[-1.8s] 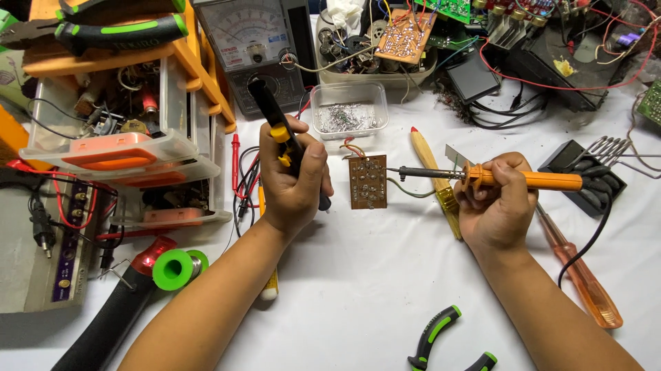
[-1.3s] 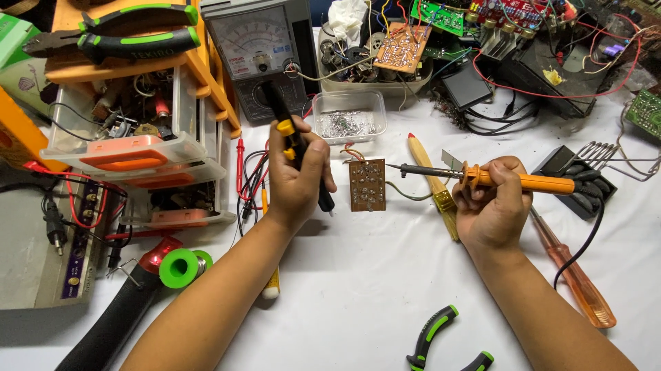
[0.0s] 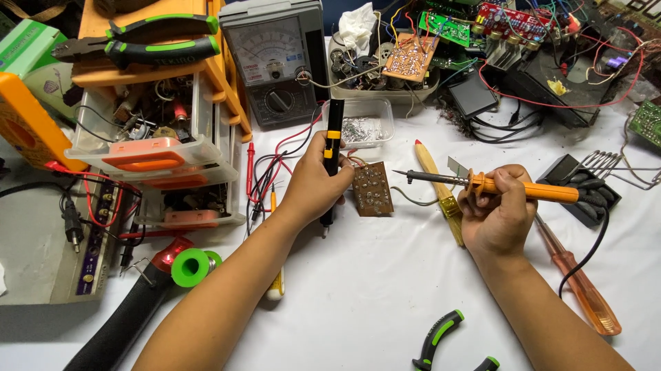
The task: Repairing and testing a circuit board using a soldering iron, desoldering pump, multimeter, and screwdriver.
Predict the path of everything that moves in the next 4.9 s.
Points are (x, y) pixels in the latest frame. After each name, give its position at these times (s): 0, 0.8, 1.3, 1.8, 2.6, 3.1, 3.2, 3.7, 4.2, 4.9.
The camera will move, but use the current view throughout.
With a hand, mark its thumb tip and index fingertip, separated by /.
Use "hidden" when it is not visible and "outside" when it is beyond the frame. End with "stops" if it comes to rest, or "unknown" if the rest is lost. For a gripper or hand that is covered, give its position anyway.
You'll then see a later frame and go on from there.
orange soldering iron: (496, 184) (540, 172) outside outside outside outside stops
black and yellow desoldering pump: (330, 165) (326, 162) (324, 160) (320, 157) (309, 146) (303, 122) (299, 110) (346, 34) (334, 40) (357, 211)
left hand: (347, 171)/(344, 150) (347, 162)/(340, 149) (343, 156)/(338, 146) (342, 154)/(334, 150) (307, 136)/(319, 131) (320, 137)/(318, 112) (320, 128)/(315, 106) (369, 54)/(368, 29) (359, 58)/(357, 48) (384, 232)/(381, 215)
right hand: (499, 171)/(492, 178) (549, 164)/(546, 166) unknown

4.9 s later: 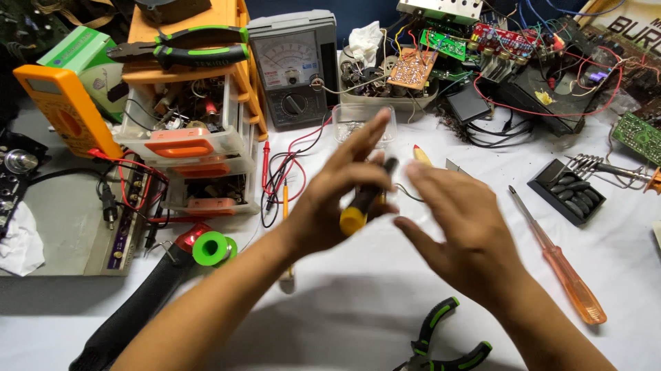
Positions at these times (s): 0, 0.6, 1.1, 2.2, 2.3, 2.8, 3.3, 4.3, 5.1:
black and yellow desoldering pump: (368, 194) (321, 285) stops
small brown circuit board: (373, 186) (373, 186) (373, 186) (375, 179) (375, 179) (375, 181) (379, 182) (381, 181) (388, 186)
green and black long-nose pliers: (434, 350) (434, 350) (427, 359) (399, 228) (397, 217) (390, 211) (391, 214) (394, 213) (400, 209)
left hand: (392, 206)/(390, 189) (268, 247)/(281, 221) (313, 250)/(334, 228) (364, 205)/(381, 146) (364, 207)/(382, 149) (366, 210)/(383, 153) (369, 211)/(386, 156) (366, 208)/(392, 155) (371, 214)/(401, 159)
right hand: (397, 221)/(410, 173) (318, 270)/(320, 267) (431, 347)/(402, 313) (411, 239)/(408, 213) (403, 230)/(404, 205) (388, 219)/(400, 189) (387, 231)/(401, 190) (389, 235)/(403, 185) (401, 226)/(407, 169)

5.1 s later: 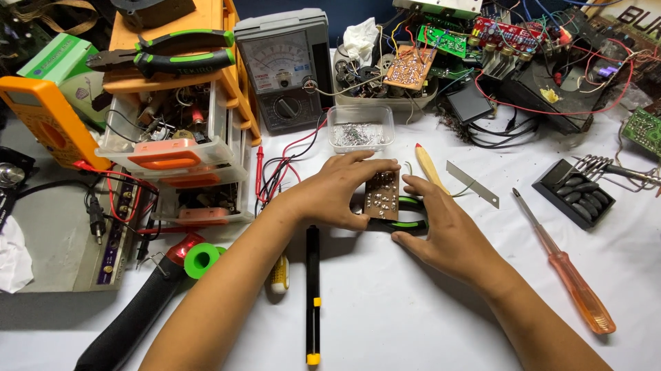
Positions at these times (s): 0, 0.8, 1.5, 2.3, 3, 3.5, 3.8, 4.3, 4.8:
green and black long-nose pliers: (395, 218) (371, 224) stops
red multimeter probe: (259, 169) (259, 169) (259, 169) (259, 169) (259, 169) (259, 169) (258, 165) (263, 152) (307, 241)
black multimeter probe: (265, 202) (265, 202) (265, 202) (265, 202) (265, 202) (265, 202) (265, 202) (265, 202) (290, 221)
left hand: (364, 223)/(395, 165) (272, 268)/(283, 242) (279, 331)/(300, 235) (221, 297)/(206, 251) (234, 229)/(245, 205) (237, 234)/(246, 223) (241, 242)/(250, 224) (234, 238)/(244, 222) (260, 219)/(268, 207)
right hand: (396, 235)/(402, 175) (432, 204)/(424, 184) (328, 331)/(322, 265) (405, 240)/(397, 207) (372, 229)/(362, 223) (271, 176)/(270, 175) (277, 167)/(268, 170) (253, 155)/(270, 157) (328, 227)/(318, 229)

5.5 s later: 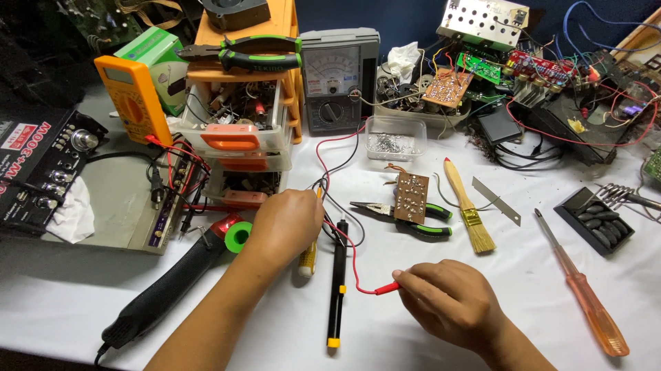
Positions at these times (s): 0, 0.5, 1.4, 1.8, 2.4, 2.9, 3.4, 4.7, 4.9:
red multimeter probe: (393, 286) (378, 306) (387, 285) (387, 291) (396, 295) (401, 304) (407, 307) (337, 183) (344, 176)
black multimeter probe: (326, 226) (333, 235) (292, 182) (306, 186) (307, 183) (312, 185) (321, 172) (310, 173) (306, 171)
left hand: (310, 205)/(304, 217) (325, 201)/(309, 209) (290, 173)/(300, 158) (304, 187)/(308, 161) (318, 188)/(319, 172) (320, 186)/(326, 170) (334, 169)/(339, 151) (315, 166)/(315, 156) (309, 162)/(310, 154)
right hand: (403, 283)/(397, 273) (385, 301)/(378, 294) (389, 285)/(385, 277) (387, 291)/(384, 283) (396, 293)/(390, 288) (403, 300)/(395, 297) (405, 304)/(399, 300) (328, 189)/(329, 183) (337, 181)/(331, 178)

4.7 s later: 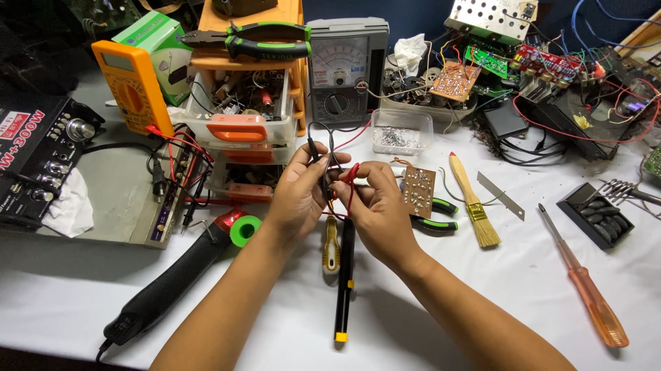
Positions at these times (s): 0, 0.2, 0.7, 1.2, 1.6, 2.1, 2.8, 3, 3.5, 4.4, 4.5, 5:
red multimeter probe: (351, 177) (359, 170) (352, 220) (423, 313) (448, 276) (441, 225) (444, 223) (460, 224) (452, 221) (447, 215) (447, 215) (464, 214)
black multimeter probe: (318, 167) (314, 165) (308, 161) (302, 170) (345, 141) (385, 146) (384, 152) (386, 153) (394, 157) stops
left hand: (325, 160)/(325, 150) (319, 156)/(320, 148) (314, 153)/(312, 144) (309, 174)/(313, 173) (348, 151)/(356, 141) (385, 146)/(382, 140) (386, 153)/(384, 153) (391, 158)/(389, 155) (401, 162)/(399, 158) (400, 159)/(398, 156) stops
right hand: (340, 184)/(340, 177) (350, 176)/(342, 172) (361, 209)/(362, 176) (425, 325)/(417, 301) (454, 249)/(438, 248) (431, 213)/(428, 203) (429, 212)/(430, 202) (445, 210)/(443, 196) (437, 207)/(437, 193) (431, 207)/(433, 188) (432, 207)/(434, 188) (452, 203)/(451, 183)

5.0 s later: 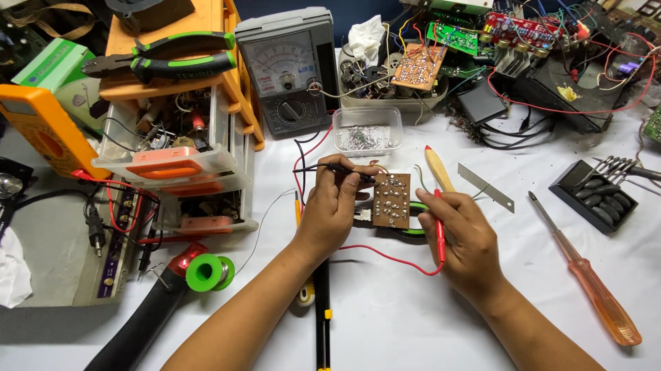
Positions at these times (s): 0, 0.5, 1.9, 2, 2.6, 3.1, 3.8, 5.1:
red multimeter probe: (439, 228) (444, 247) (440, 233) (439, 233) (440, 233) (440, 233) (442, 234) (433, 220)
left hand: (354, 175)/(353, 170) (351, 171)/(351, 166) (351, 170)/(351, 165) (352, 170)/(352, 165) (351, 169)/(351, 165) (355, 169)/(355, 163) stops
right hand: (425, 215)/(420, 193) (425, 231)/(418, 212) (417, 222)/(416, 221) (417, 221)/(416, 222) (419, 222)/(418, 222) (419, 222)/(418, 222) (422, 222)/(420, 224) (411, 207)/(409, 201)

